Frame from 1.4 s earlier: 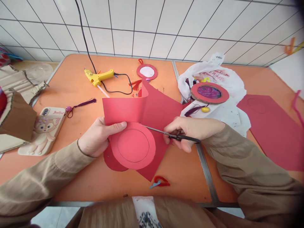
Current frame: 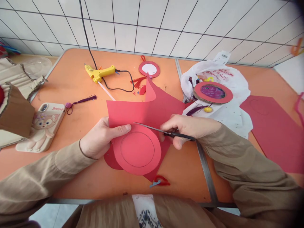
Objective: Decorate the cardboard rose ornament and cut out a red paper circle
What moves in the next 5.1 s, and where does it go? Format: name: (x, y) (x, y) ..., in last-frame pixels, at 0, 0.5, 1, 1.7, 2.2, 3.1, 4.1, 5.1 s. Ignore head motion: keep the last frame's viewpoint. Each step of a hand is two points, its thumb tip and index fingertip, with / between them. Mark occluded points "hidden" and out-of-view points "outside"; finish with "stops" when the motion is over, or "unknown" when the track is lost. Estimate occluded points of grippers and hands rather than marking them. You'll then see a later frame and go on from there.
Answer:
red paper circle: (137, 149) (138, 149) (138, 150) (134, 153) (132, 138) (129, 138) (128, 138) (128, 144)
left hand: (136, 124)/(138, 120) (136, 124)/(138, 119) (137, 124)/(139, 120) (136, 127)/(138, 124) (134, 129)/(136, 124) (132, 127)/(133, 123) (133, 128)/(134, 125) (130, 121)/(132, 126)
right hand: (171, 154)/(168, 141) (169, 152)/(168, 141) (170, 152)/(169, 141) (173, 154)/(171, 143) (165, 144)/(164, 138) (167, 144)/(164, 137) (168, 145)/(165, 138) (173, 152)/(165, 141)

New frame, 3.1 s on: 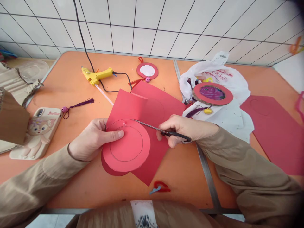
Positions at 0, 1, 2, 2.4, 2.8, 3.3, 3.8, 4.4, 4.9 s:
red paper circle: (126, 144) (125, 144) (125, 151) (125, 152) (125, 153) (126, 155) stops
left hand: (129, 132)/(130, 128) (130, 134)/(132, 130) (127, 126)/(130, 131) (124, 127)/(128, 133) (125, 127)/(127, 133) (126, 128)/(130, 133) stops
right hand: (166, 149)/(163, 141) (167, 150)/(164, 142) (172, 158)/(164, 145) (171, 156)/(163, 144) (169, 157)/(162, 144) (169, 157)/(162, 145) (169, 157)/(162, 145) (168, 156)/(162, 145) (170, 158)/(162, 146)

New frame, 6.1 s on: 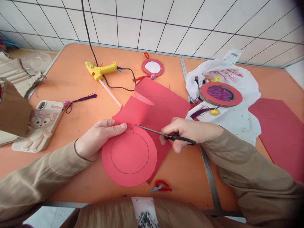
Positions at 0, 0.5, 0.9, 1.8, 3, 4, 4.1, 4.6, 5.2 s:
black-handled scissors: (167, 136) (170, 138) (175, 136) (168, 138) (162, 140) (157, 142) (157, 141) (162, 132) (180, 134)
red paper circle: (130, 154) (129, 156) (129, 159) (130, 166) (132, 169) (135, 181) (135, 180) (146, 171) (152, 154)
large red paper sheet with traced circle: (154, 118) (154, 119) (154, 118) (155, 119) (155, 117) (151, 119) (143, 114) stops
left hand: (128, 126)/(133, 133) (133, 128)/(133, 135) (135, 129)/(132, 137) (138, 134)/(136, 142) (141, 138)/(139, 148) (147, 148)/(143, 157) (147, 148)/(144, 157) (150, 141)/(152, 149) (159, 154)/(157, 145)
right hand: (173, 157)/(167, 146) (177, 160)/(170, 148) (187, 162)/(173, 144) (177, 163)/(175, 144) (168, 161)/(166, 149) (160, 169)/(165, 149) (161, 169)/(162, 150) (158, 165)/(151, 140) (163, 150)/(165, 135)

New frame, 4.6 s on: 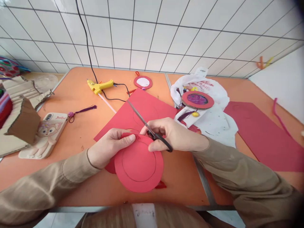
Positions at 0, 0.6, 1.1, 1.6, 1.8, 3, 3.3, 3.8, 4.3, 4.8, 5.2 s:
black-handled scissors: (151, 130) (165, 131) (162, 139) (158, 144) (159, 143) (156, 150) stops
red paper circle: (139, 162) (145, 150) (139, 156) (137, 164) (135, 161) (131, 155) stops
left hand: (141, 136)/(143, 144) (149, 148)/(148, 142) (143, 149)/(142, 147) (144, 152)/(144, 149) (143, 151)/(142, 149) (135, 142)/(135, 144) stops
right hand: (148, 155)/(143, 138) (152, 145)/(154, 134) (148, 150)/(154, 144) (143, 157)/(152, 153) (147, 154)/(152, 147) (155, 167)/(156, 158) (155, 167)/(156, 159) (153, 166)/(155, 159) stops

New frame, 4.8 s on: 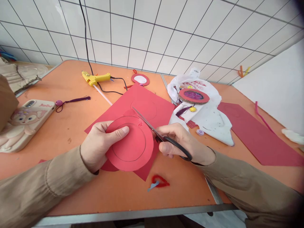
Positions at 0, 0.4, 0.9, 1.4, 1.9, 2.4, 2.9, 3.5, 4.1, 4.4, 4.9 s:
right hand: (156, 149)/(158, 149) (156, 149)/(158, 150) (154, 152)/(163, 150) (156, 152)/(157, 151) (155, 151)/(160, 151) (155, 150)/(161, 150) (155, 152)/(159, 150) (156, 152)/(161, 150) (157, 153)/(171, 148) (158, 154)/(174, 145) (158, 154)/(174, 147)

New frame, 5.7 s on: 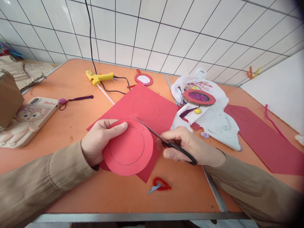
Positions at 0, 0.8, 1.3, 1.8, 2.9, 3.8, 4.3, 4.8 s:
black-handled scissors: (163, 140) (164, 141) (165, 142) (167, 145) (166, 146) (166, 148) stops
red paper circle: (127, 146) (126, 147) (126, 147) (128, 153) (128, 155) (128, 159) (128, 161) (128, 161)
left hand: (133, 124)/(132, 130) (133, 125)/(132, 130) (133, 127)/(131, 131) (138, 130)/(137, 134) (139, 132)/(140, 131) (140, 135)/(143, 138) (140, 137)/(143, 140) (139, 138)/(139, 142)
right hand: (161, 158)/(176, 153) (161, 158)/(172, 155) (162, 159)/(170, 156) (168, 164)/(173, 157) (165, 164)/(172, 159) (168, 169)/(170, 161) stops

